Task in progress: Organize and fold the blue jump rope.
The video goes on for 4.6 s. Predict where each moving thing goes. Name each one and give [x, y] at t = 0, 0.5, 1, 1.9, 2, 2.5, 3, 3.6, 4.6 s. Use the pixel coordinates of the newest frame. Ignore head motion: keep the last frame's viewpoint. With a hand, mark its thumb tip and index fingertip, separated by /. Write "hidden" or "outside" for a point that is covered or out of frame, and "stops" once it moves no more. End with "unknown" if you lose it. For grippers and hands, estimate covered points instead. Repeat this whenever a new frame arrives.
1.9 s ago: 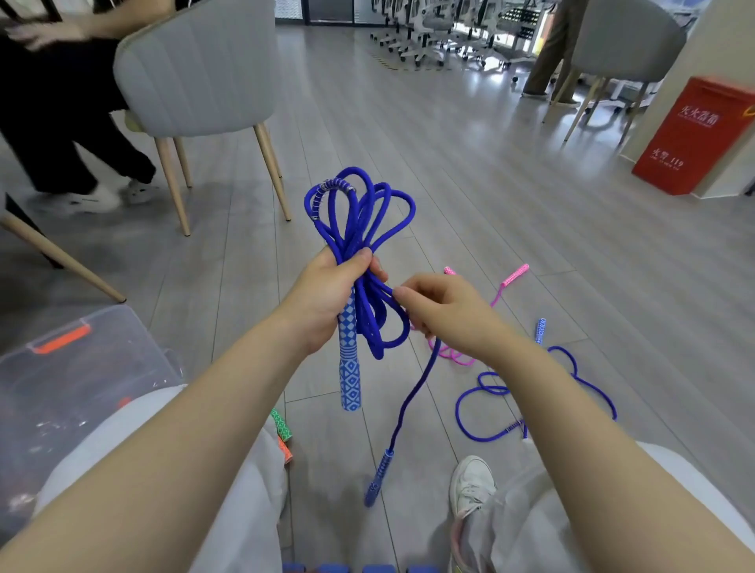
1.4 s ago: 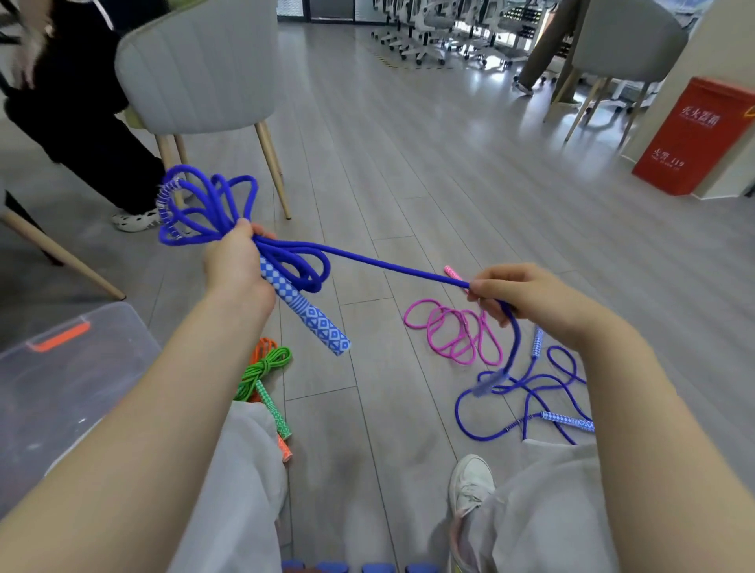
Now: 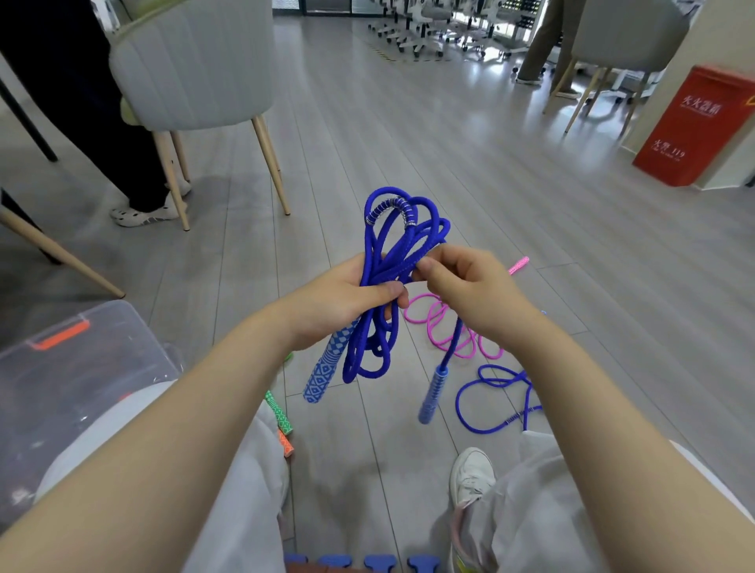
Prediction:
blue jump rope: [385, 269] [347, 268] [425, 375] [371, 289] [384, 312] [420, 330] [388, 264] [374, 267] [368, 274]
left hand: [401, 283]/[409, 275] [354, 279]/[347, 268] [428, 400]/[428, 383] [372, 298]/[354, 287] [388, 319]/[376, 309] [416, 352]/[422, 321] [392, 285]/[387, 258] [385, 273]/[369, 260] [362, 255]/[369, 259]
right hand: [421, 258]/[410, 273] [424, 312]/[414, 322] [429, 308]/[437, 310] [369, 326]/[397, 347] [391, 317]/[417, 333] [422, 299]/[431, 305] [393, 266]/[389, 284] [384, 302]/[393, 323] [353, 315]/[375, 325]

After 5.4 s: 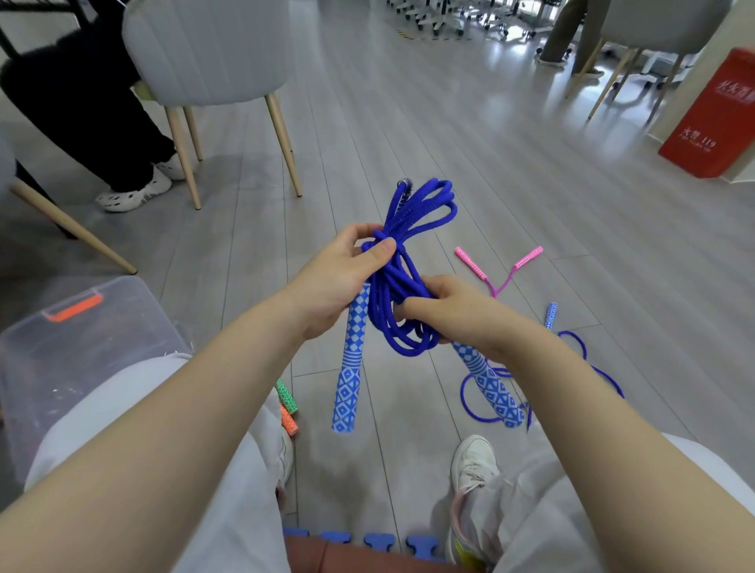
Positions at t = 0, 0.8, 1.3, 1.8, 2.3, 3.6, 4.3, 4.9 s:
blue jump rope: [394, 260] [395, 269] [379, 256] [329, 235] [338, 241] [377, 243] [402, 257] [392, 253]
left hand: [390, 239]/[389, 233] [409, 304]/[418, 298] [398, 271]/[394, 264] [349, 239]/[344, 236] [369, 242]/[366, 245] [397, 247]/[385, 268] [417, 275]/[404, 245] [400, 299]/[389, 239]
right hand: [392, 311]/[393, 312] [401, 325]/[403, 329] [404, 314]/[413, 301] [449, 284]/[431, 276] [387, 279]/[375, 256] [402, 303]/[382, 285] [397, 320]/[404, 314] [398, 272]/[382, 291]

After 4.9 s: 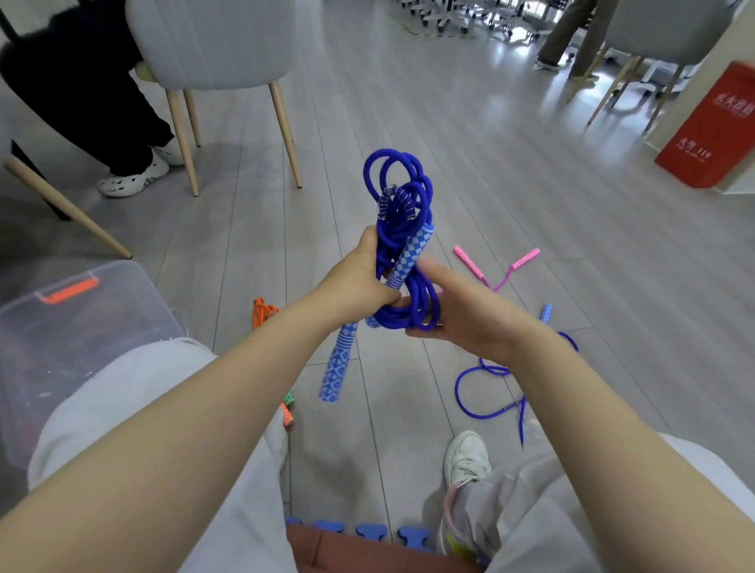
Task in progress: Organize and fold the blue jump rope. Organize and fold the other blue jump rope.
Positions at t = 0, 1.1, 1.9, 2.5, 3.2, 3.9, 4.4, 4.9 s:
blue jump rope: [401, 246] [351, 254] [290, 252] [332, 245] [345, 240] [306, 314] [300, 320] [320, 308]
left hand: [407, 292]/[398, 233] [342, 209]/[346, 224] [245, 191]/[257, 206] [306, 172]/[309, 186] [344, 247]/[345, 260] [302, 325]/[302, 325] [293, 350]/[292, 335] [341, 341]/[344, 331]
right hand: [408, 264]/[390, 283] [424, 262]/[383, 304] [423, 306]/[442, 318] [420, 299]/[410, 260] [340, 251]/[343, 254] [312, 319]/[314, 325] [304, 345]/[300, 344] [418, 347]/[414, 341]

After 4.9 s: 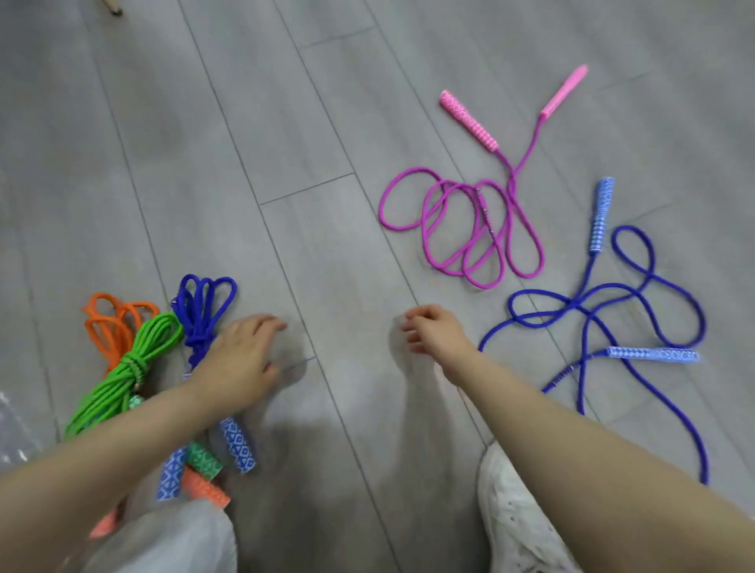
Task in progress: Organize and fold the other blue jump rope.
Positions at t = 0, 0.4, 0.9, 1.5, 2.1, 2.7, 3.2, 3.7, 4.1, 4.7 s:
blue jump rope: [596, 317] [596, 317] [576, 318] [620, 331] [678, 556] outside outside [539, 567] [630, 501] [354, 397]
left hand: [272, 369]/[278, 333] [427, 288]/[434, 270] [471, 351]/[482, 340] [509, 398]/[520, 359] unknown
right hand: [415, 328]/[406, 322] [605, 333]/[608, 323] [620, 380]/[615, 377] outside unknown

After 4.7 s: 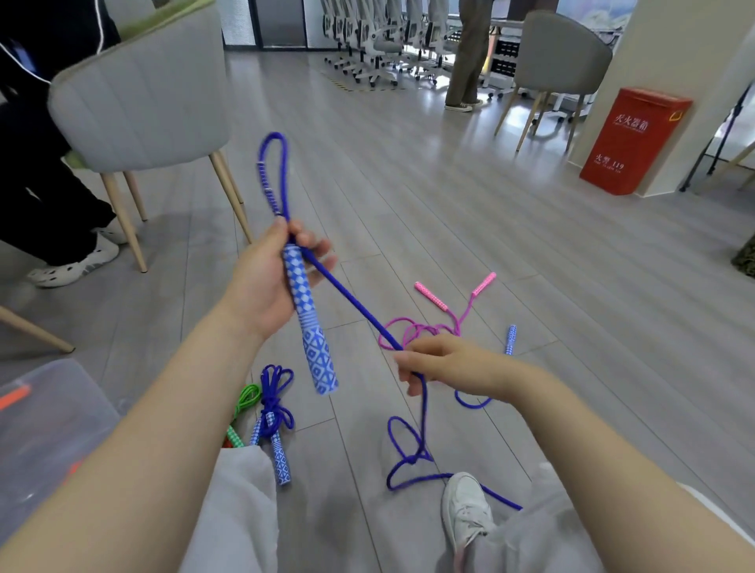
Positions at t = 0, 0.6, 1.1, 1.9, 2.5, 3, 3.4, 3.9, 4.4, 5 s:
blue jump rope: [360, 310] [392, 322] [358, 307] [349, 313] [394, 319] [399, 334] [395, 321] [321, 280] [373, 296] [335, 278]
left hand: [285, 220]/[298, 232] [373, 282]/[389, 296] [358, 256]/[373, 264] [332, 248]/[345, 256] [379, 298]/[381, 321] [375, 284]/[385, 302] [400, 299]/[420, 314] [308, 248]/[318, 255] [373, 266]/[386, 291] [325, 248]/[333, 260]
right hand: [394, 354]/[404, 382] [419, 279]/[407, 292] [369, 361]/[373, 328] [382, 391]/[396, 418] [424, 301]/[427, 302] [436, 292]/[432, 300] [412, 295]/[406, 298] [489, 289]/[486, 301] [398, 308]/[393, 308] [437, 302]/[439, 321]

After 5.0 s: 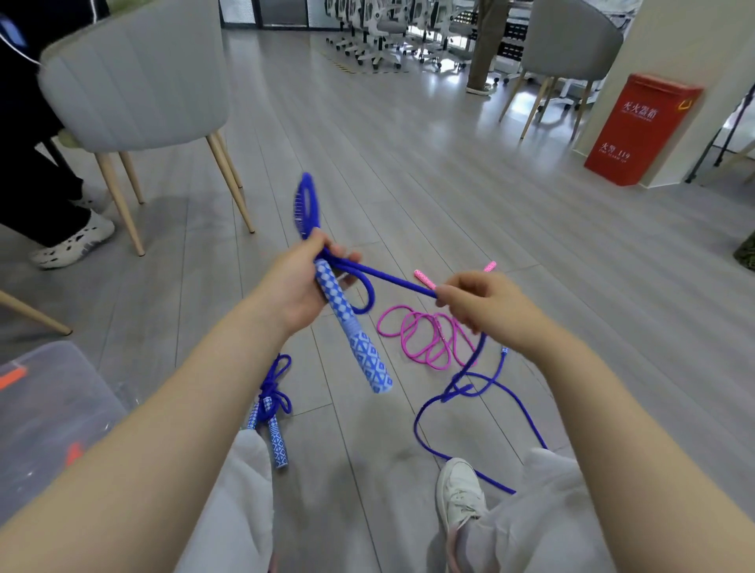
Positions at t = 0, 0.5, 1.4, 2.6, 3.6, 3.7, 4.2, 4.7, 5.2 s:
blue jump rope: [333, 262] [339, 292] [324, 264] [339, 266] [380, 311] [382, 306] [333, 276] [361, 282] [378, 290]
left hand: [323, 232]/[330, 245] [341, 247]/[352, 261] [324, 240]/[328, 248] [333, 240]/[342, 253] [407, 291]/[415, 307] [410, 303]/[414, 314] [352, 254]/[349, 262] [372, 256]/[381, 268] [394, 279]/[399, 288]
right hand: [436, 289]/[437, 308] [452, 276]/[445, 284] [467, 276]/[481, 293] [426, 296]/[432, 311] [406, 298]/[417, 300] [407, 301]/[422, 301] [454, 279]/[468, 294] [413, 277]/[408, 274] [393, 300]/[394, 302]

